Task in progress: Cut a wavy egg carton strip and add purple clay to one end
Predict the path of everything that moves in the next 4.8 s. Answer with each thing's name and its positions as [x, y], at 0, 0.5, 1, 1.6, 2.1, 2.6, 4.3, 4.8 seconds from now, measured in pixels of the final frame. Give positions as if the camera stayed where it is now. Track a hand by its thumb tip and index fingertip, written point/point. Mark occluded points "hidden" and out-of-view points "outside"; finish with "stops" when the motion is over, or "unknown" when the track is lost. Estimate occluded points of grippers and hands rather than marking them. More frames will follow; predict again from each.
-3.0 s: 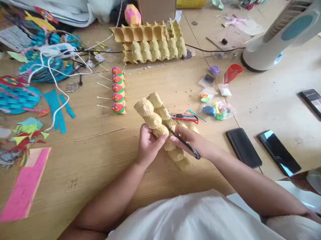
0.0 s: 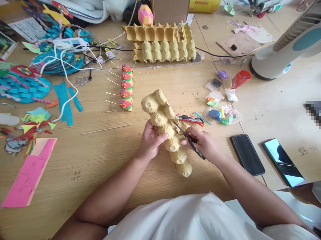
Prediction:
yellow egg carton strip: [168, 133] [169, 137] [169, 136] [171, 139] [172, 140] [171, 142] hidden hidden
black-handled scissors: [189, 139] [193, 137] [190, 141] [186, 141] [184, 142] [183, 142] stops
left hand: [167, 134]/[160, 121] [166, 133]/[163, 120] [165, 130]/[162, 120] [164, 131]/[165, 120] [157, 123]/[163, 118] [156, 122]/[162, 123] unknown
right hand: [180, 142]/[186, 138] [193, 138]/[191, 140] [181, 144]/[188, 140] [179, 142]/[182, 136] [176, 141]/[179, 135] [172, 142]/[177, 135] [171, 141]/[175, 140] [171, 140]/[173, 138]

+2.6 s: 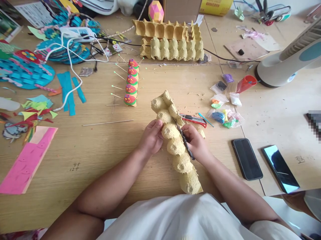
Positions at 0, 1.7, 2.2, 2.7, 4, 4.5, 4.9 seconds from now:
yellow egg carton strip: [175, 140] hidden hidden [163, 157] [173, 140] [176, 149] [177, 149]
right hand: [175, 140]/[179, 134] [174, 140]/[177, 139] [174, 139]/[175, 137] [173, 143]/[177, 139] [179, 142]/[182, 143] [178, 140]/[179, 138] [178, 140]/[179, 138]

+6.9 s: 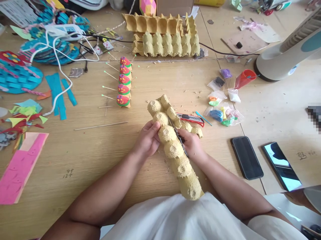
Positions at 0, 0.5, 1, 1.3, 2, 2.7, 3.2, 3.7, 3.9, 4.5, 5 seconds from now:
yellow egg carton strip: [173, 146] [168, 142] [164, 137] [171, 139] [173, 145] stops
black-handled scissors: [180, 140] [184, 141] [201, 132] [198, 130] [192, 129] [196, 125] stops
left hand: [160, 121]/[162, 121] [155, 119]/[157, 119] [154, 118]/[157, 117] [165, 128]/[165, 127] [169, 128]/[165, 114] [168, 125]/[164, 113] [168, 125]/[163, 114] [168, 127]/[163, 111] stops
right hand: [174, 139]/[175, 140] [176, 142]/[177, 143] [189, 134]/[190, 128] [184, 134]/[189, 124] [179, 130]/[184, 123] [182, 125]/[183, 120] [182, 127]/[183, 120] [181, 127]/[181, 121] [182, 127]/[182, 121] [181, 126]/[182, 122] [185, 126]/[184, 122]

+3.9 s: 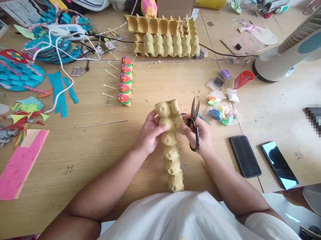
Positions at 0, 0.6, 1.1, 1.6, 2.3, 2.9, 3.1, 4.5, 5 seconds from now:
yellow egg carton strip: [170, 143] [169, 142] [170, 142] [170, 142] [170, 143] [163, 133] [164, 135] stops
black-handled scissors: [194, 123] [195, 123] [193, 124] [195, 122] [197, 121] [209, 118] [207, 120] [181, 140] [178, 137]
small egg carton scrap: hidden hidden [185, 129] [181, 129] [183, 127] [203, 125] [198, 126] hidden hidden
left hand: [168, 125]/[163, 110] [167, 126]/[163, 108] [168, 126]/[163, 109] [171, 128]/[163, 109] [171, 128]/[164, 109] [159, 118]/[152, 105] [157, 117]/[152, 105] [161, 120]/[154, 106] [165, 122]/[155, 107]
right hand: [181, 125]/[181, 119] [180, 124]/[181, 120] [184, 124]/[183, 121] [179, 124]/[184, 116] [184, 121]/[187, 116] [201, 117]/[202, 112] [194, 123]/[197, 117] [173, 140]/[174, 135] [169, 136]/[173, 134]

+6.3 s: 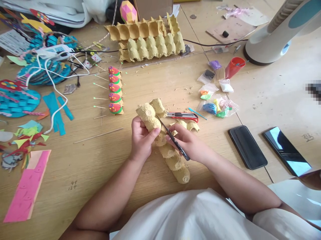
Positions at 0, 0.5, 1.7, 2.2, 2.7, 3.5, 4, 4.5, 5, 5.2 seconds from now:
left hand: [160, 128]/[147, 116] [160, 126]/[149, 117] [157, 125]/[148, 116] [157, 127]/[149, 116] [157, 127]/[149, 117] [154, 127]/[148, 116] [146, 120]/[148, 119] stops
right hand: [163, 138]/[169, 137] [160, 139]/[169, 134] [161, 138]/[169, 135] [162, 138]/[168, 133] [162, 137]/[168, 133] [164, 140]/[169, 132] [168, 137]/[170, 131] [172, 137]/[171, 129] [169, 137]/[169, 128] [168, 135]/[169, 127]

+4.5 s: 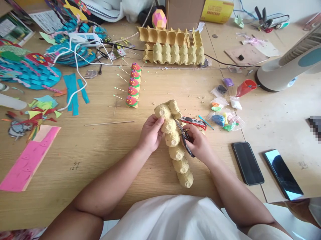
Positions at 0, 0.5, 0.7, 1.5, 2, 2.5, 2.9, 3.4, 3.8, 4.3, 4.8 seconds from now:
yellow egg carton strip: [174, 143] [174, 146] [174, 145] [176, 154] [177, 151] [177, 155] [177, 159] [173, 163] [164, 167] [172, 167] [168, 166]
right hand: [181, 139]/[181, 131] [178, 138]/[179, 130] [177, 136]/[178, 129] [177, 137]/[179, 127] [177, 136]/[176, 126] [174, 138]/[173, 130] [174, 136]/[173, 130] [175, 137]/[174, 131] [174, 137]/[176, 129] [176, 139]/[175, 131] [175, 140]/[174, 136]

